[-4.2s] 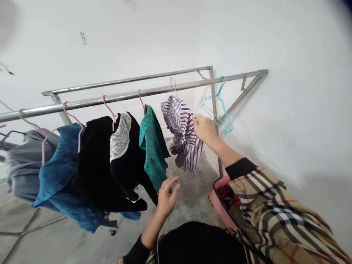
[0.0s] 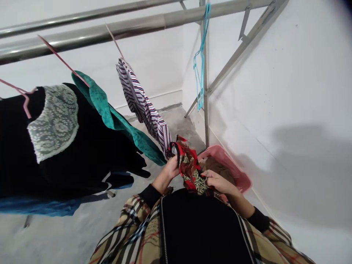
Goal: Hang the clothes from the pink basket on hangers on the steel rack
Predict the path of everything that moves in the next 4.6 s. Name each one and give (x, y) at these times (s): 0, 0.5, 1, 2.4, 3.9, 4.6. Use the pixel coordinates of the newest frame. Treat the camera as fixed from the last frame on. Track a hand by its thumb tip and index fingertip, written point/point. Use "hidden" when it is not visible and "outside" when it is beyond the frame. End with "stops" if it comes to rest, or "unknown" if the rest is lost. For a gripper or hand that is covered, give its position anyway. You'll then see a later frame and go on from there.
red patterned top: (189, 167) (190, 171) (194, 171) (180, 167) (182, 184) (157, 195)
turquoise wire hanger: (201, 62) (201, 62) (201, 62) (201, 62) (201, 62) (195, 73)
right hand: (204, 184)/(204, 185) (205, 164)/(201, 160) (229, 144)/(230, 142) (205, 161)/(201, 159) (206, 157)/(202, 154) (208, 91)/(209, 90)

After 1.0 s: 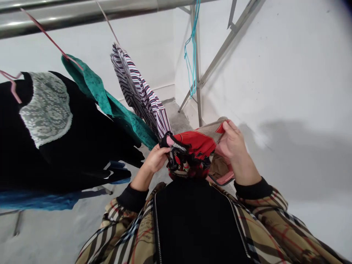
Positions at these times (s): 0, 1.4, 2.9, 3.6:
red patterned top: (193, 150) (179, 150) (182, 164) (159, 175)
left hand: (172, 149)/(172, 143) (168, 128)/(162, 124) (163, 152)/(167, 164) (160, 154)/(158, 167)
right hand: (222, 123)/(223, 122) (201, 145)/(197, 144) (202, 139)/(198, 138) (201, 76)/(202, 77)

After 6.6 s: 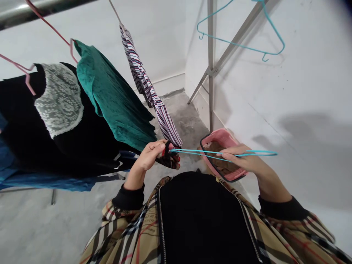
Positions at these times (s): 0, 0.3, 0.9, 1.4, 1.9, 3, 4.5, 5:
red patterned top: hidden (179, 164) (177, 167) (176, 157) (179, 150) (187, 156) (184, 165) (180, 165)
turquoise wire hanger: (220, 155) (209, 158) (208, 157) (209, 159) (217, 156) (217, 157) (206, 157) (197, 156)
right hand: (222, 155)/(219, 161) (206, 159)/(214, 166) (208, 154)/(209, 160) (208, 156)/(206, 163) (223, 152)/(219, 158) (219, 153)/(216, 161) unknown

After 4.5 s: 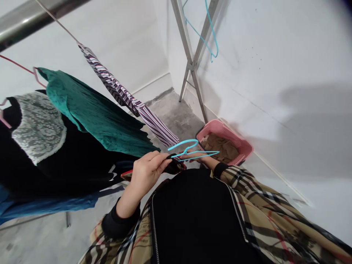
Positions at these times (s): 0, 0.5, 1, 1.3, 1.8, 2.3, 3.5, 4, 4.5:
red patterned top: (168, 166) (166, 165) (171, 161) (174, 157) (178, 154) (183, 152) (191, 144) (235, 137) (179, 96)
turquoise wire hanger: (186, 153) (179, 154) (169, 151) (164, 150) (165, 148) (168, 142) (172, 132) (214, 104) (152, 27)
left hand: (169, 160)/(168, 157) (162, 161)/(163, 158) (155, 158)/(156, 157) (150, 157)/(150, 156) (153, 156)/(155, 156) (148, 147)/(151, 147) (145, 142)/(147, 140) (150, 149)/(151, 145) (163, 161)/(165, 156)

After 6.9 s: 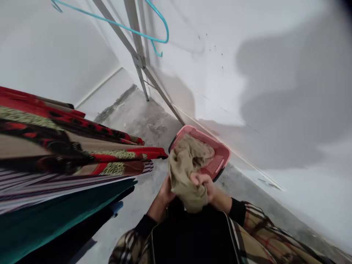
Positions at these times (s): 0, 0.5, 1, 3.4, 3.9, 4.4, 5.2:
beige garment: (187, 175) (183, 183) (157, 201) (110, 255) (159, 221) (115, 246) (101, 262)
right hand: (196, 184)/(191, 183) (251, 199)/(222, 186) (228, 191)/(235, 165) unknown

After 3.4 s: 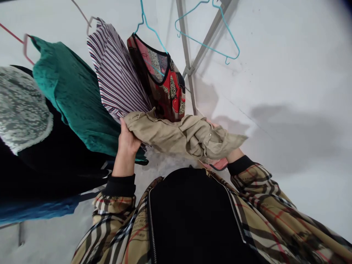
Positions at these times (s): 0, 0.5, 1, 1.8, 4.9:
turquoise wire hanger: (209, 31) (209, 31) (209, 31) (209, 31) (216, 155)
beige garment: (184, 137) (203, 141) (183, 138) (166, 152) (174, 143)
left hand: (122, 115)/(139, 114) (193, 155)/(189, 148) (176, 155)/(172, 154) (149, 153)/(155, 147) (170, 130)/(172, 131)

